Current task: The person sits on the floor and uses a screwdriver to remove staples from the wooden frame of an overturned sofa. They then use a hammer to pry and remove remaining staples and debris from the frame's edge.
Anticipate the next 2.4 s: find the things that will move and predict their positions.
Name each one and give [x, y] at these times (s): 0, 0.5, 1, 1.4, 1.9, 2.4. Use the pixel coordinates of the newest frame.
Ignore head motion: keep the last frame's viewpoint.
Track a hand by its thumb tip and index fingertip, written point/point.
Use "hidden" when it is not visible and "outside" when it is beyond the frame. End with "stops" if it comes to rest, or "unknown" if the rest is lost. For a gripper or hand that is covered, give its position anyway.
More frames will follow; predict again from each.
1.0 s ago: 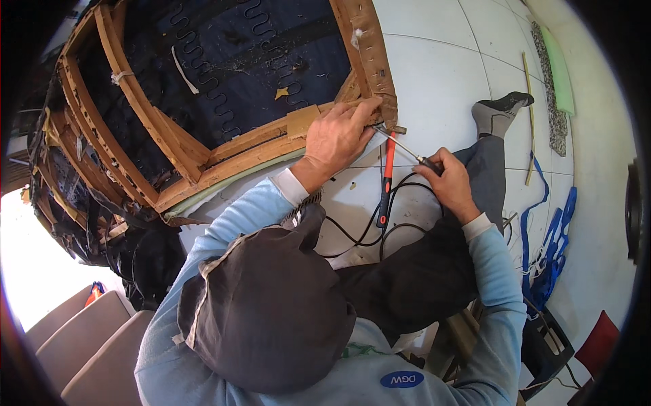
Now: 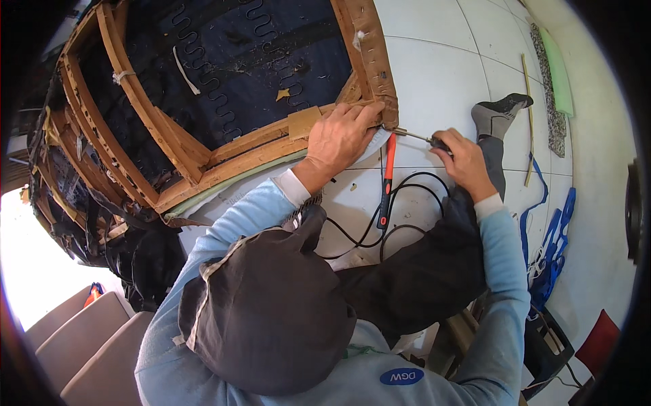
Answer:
black-handled screwdriver: [425, 140] [424, 129] [407, 105] [414, 133] [424, 149] [457, 160]
right hand: [435, 149]/[436, 137] [431, 135]/[438, 127] [402, 89]/[416, 88] [422, 132]/[432, 132] [430, 156]/[439, 151] [460, 153]/[441, 176]

